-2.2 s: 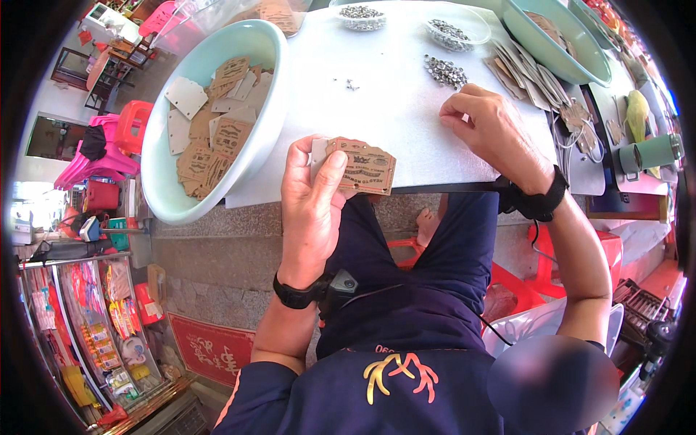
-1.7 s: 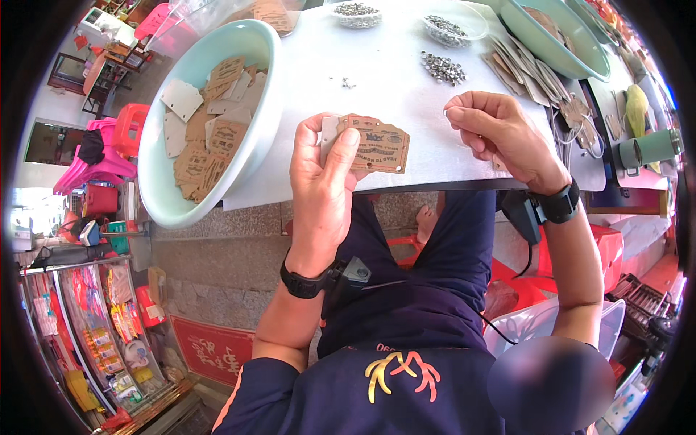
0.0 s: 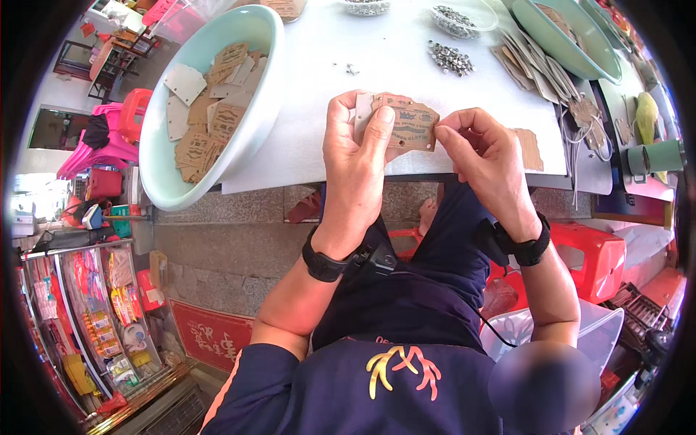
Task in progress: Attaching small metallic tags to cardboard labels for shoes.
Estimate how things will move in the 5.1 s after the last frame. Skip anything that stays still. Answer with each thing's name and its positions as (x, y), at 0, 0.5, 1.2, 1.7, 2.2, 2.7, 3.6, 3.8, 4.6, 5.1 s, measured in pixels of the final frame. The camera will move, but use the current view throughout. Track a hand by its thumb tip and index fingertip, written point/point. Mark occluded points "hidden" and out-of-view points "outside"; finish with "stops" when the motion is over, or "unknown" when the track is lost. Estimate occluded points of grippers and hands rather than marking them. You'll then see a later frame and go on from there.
brown printed cardboard label with grey backing: (397, 123) (398, 124) (400, 124) (402, 124) (401, 124) (402, 123) (412, 123) (410, 122) (390, 110) (394, 112)
left hand: (386, 110)/(377, 94) (389, 113)/(376, 96) (391, 116)/(377, 96) (391, 116)/(377, 97) (392, 117)/(379, 96) (391, 113)/(378, 96) (402, 117)/(387, 99) (399, 112)/(386, 97) (373, 98)/(364, 79) (376, 104)/(368, 81)
right hand: (442, 133)/(443, 134) (442, 131)/(442, 133) (442, 131)/(442, 133) (443, 129)/(443, 132) (444, 129)/(442, 133) (446, 129)/(445, 132) (453, 120)/(447, 121) (455, 119)/(446, 116) (480, 74)/(481, 72) (454, 71)/(461, 72)

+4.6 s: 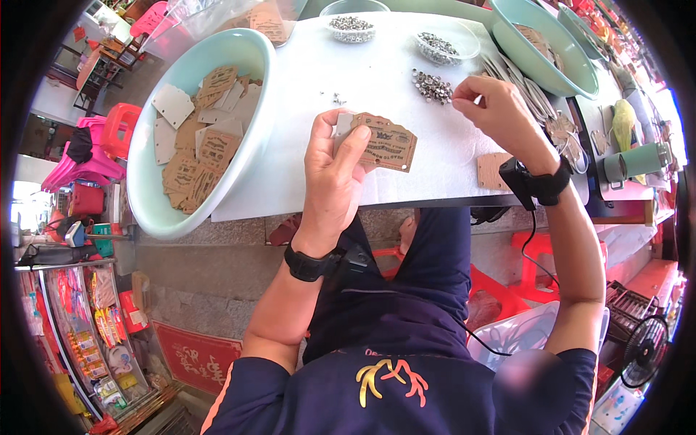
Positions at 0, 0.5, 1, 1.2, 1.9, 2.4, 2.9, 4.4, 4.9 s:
brown printed cardboard label with grey backing: (377, 141) (380, 143) (383, 145) (386, 147) (385, 154) (387, 153) (389, 154) (399, 158) (387, 147)
small silver rivet: hidden hidden (417, 116) (397, 135) (385, 133) (388, 131) (391, 132) hidden (378, 123)
left hand: (361, 130)/(352, 111) (363, 136)/(356, 113) (374, 135)/(367, 118) (383, 137)/(374, 118) (380, 138)/(382, 128) (384, 139)/(384, 129) (386, 139)/(385, 132) (388, 140)/(382, 134) (369, 132)/(365, 123)
right hand: (462, 102)/(462, 99) (436, 98)/(443, 99) (422, 120)/(425, 120) (408, 136)/(410, 132) (397, 137)/(403, 129) (398, 136)/(404, 128) (400, 137)/(407, 130) (396, 131)/(397, 137) (417, 147)/(415, 151)

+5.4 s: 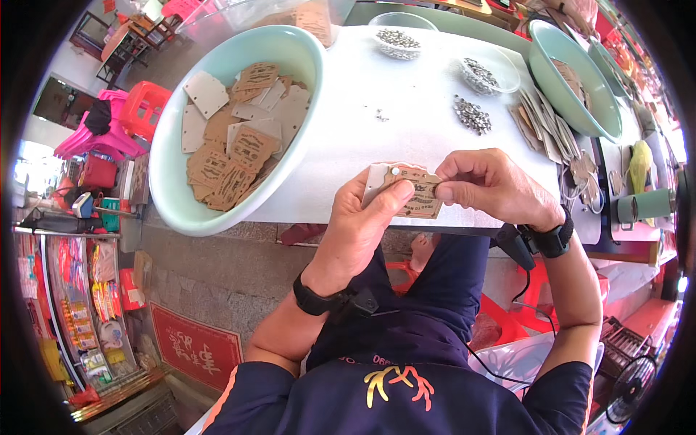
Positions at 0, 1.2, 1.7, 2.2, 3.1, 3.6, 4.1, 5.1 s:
brown printed cardboard label with grey backing: (405, 190) (395, 184) (404, 178) (419, 180) (425, 186) (424, 185) (424, 180) (420, 176)
small silver rivet: (395, 171) (384, 164) (386, 154) (405, 155) (418, 164) (417, 163) (414, 158) (413, 154)
small silver rivet: hidden hidden (448, 139) (460, 142) (399, 148) (399, 148) (399, 148) hidden
left hand: (404, 184)/(414, 163) (391, 178)/(406, 169) (400, 169)/(410, 156) (418, 171)/(425, 161) (427, 181)/(434, 174) (427, 179)/(434, 173) (425, 173)/(435, 168) (425, 169)/(431, 162)
right hand: (439, 192)/(437, 188) (383, 96)/(384, 94) (459, 134)/(440, 146) (463, 140)/(452, 147) (470, 109)/(473, 106) (461, 107)/(467, 106) (466, 112)/(469, 107) (444, 166)/(444, 160)

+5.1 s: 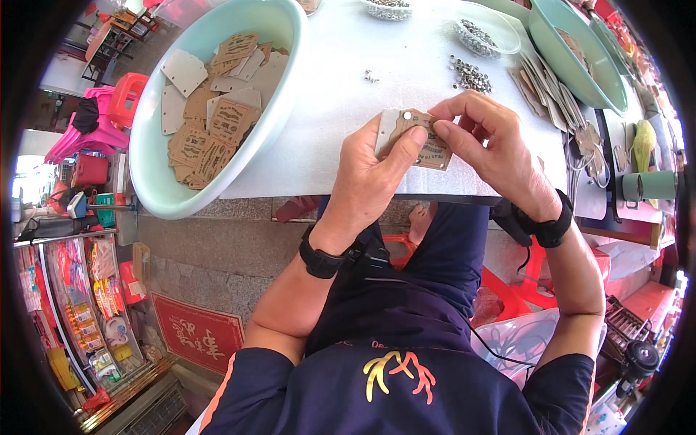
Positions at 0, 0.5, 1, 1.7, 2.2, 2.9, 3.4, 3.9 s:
brown printed cardboard label with grey backing: (415, 139) (415, 139) (416, 139) (420, 145) (422, 146) (415, 141) (395, 113) (396, 114)
small silver rivet: (407, 115) (406, 116) (408, 117) (413, 121) (416, 122) (402, 110) (389, 85) (398, 88)
small silver rivet: (433, 122) (435, 122) (434, 122) (436, 128) (435, 126) (434, 122) (422, 100) (427, 109)
left hand: (420, 130)/(427, 124) (423, 130)/(426, 124) (423, 131)/(427, 124) (427, 137)/(426, 131) (431, 141)/(426, 132) (413, 128)/(417, 113) (417, 132)/(436, 123) (422, 141)/(434, 132)
right hand: (442, 128)/(441, 122) (444, 131)/(445, 120) (440, 124)/(439, 122) (445, 134)/(446, 133) (447, 137)/(446, 136) (459, 136)/(454, 154) (451, 118)/(440, 126) (461, 107)/(450, 114)

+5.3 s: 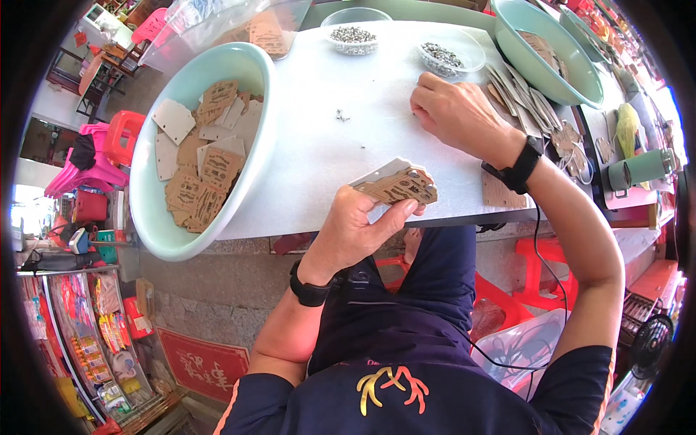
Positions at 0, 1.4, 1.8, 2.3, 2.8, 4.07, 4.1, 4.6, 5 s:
brown printed cardboard label with grey backing: (397, 185) (397, 182) (368, 153) (361, 144) (366, 144) (370, 147) stops
small silver rivet: hidden hidden (360, 129) (351, 117) (361, 119) (371, 123) stops
small silver rivet: hidden hidden (391, 145) (383, 131) (390, 131) (396, 134) stops
small silver rivet: hidden hidden (435, 134) (425, 157) (405, 162) stops
left hand: (405, 207)/(416, 189) (409, 205)/(419, 188) (390, 174)/(402, 164) (384, 162)/(398, 156) (390, 161)/(403, 151) (394, 162)/(404, 156) stops
right hand: (421, 109)/(426, 107) (424, 115)/(426, 111) (446, 127)/(430, 138) (437, 155)/(425, 139) (415, 164)/(418, 137) (412, 168)/(419, 137) (412, 167)/(420, 137) (415, 165)/(421, 141) (413, 162)/(412, 143)

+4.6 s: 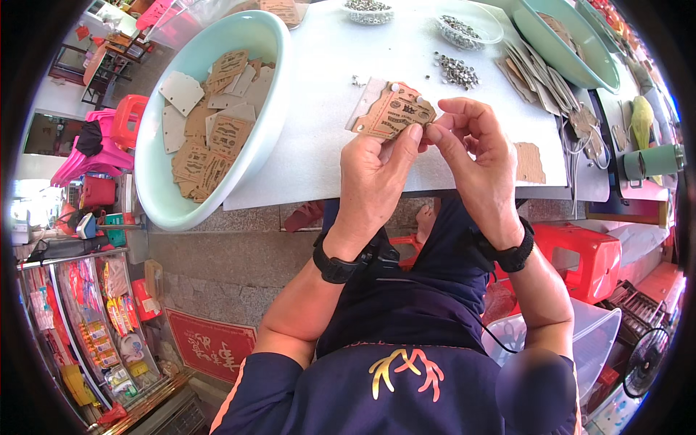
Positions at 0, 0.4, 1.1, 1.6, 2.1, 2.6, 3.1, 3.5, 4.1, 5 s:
brown printed cardboard label with grey backing: (391, 112) (392, 111) (384, 108) (388, 108) (379, 102) (376, 102) (442, 62) outside hidden hidden
small silver rivet: (395, 87) (394, 86) (389, 87) (391, 81) (380, 72) (370, 72) (451, 29) hidden hidden hidden
small silver rivet: (419, 99) (419, 99) (415, 99) (418, 102) (407, 93) (399, 89) (477, 65) hidden hidden hidden
left hand: (419, 129)/(427, 121) (418, 129)/(426, 119) (412, 125)/(416, 114) (409, 127)/(414, 116) (404, 121)/(409, 116) (401, 123)/(408, 110) (482, 100)/(480, 105) (600, 29)/(587, 24) (500, 73)/(498, 75) (473, 109)/(477, 114)
right hand: (435, 132)/(441, 107) (433, 128)/(433, 109) (428, 128)/(429, 125) (424, 133)/(423, 140) (420, 127)/(417, 136) (471, 116)/(450, 126) (463, 111)/(443, 124) (462, 111)/(443, 125) (500, 100)/(472, 110) (474, 114)/(461, 128)

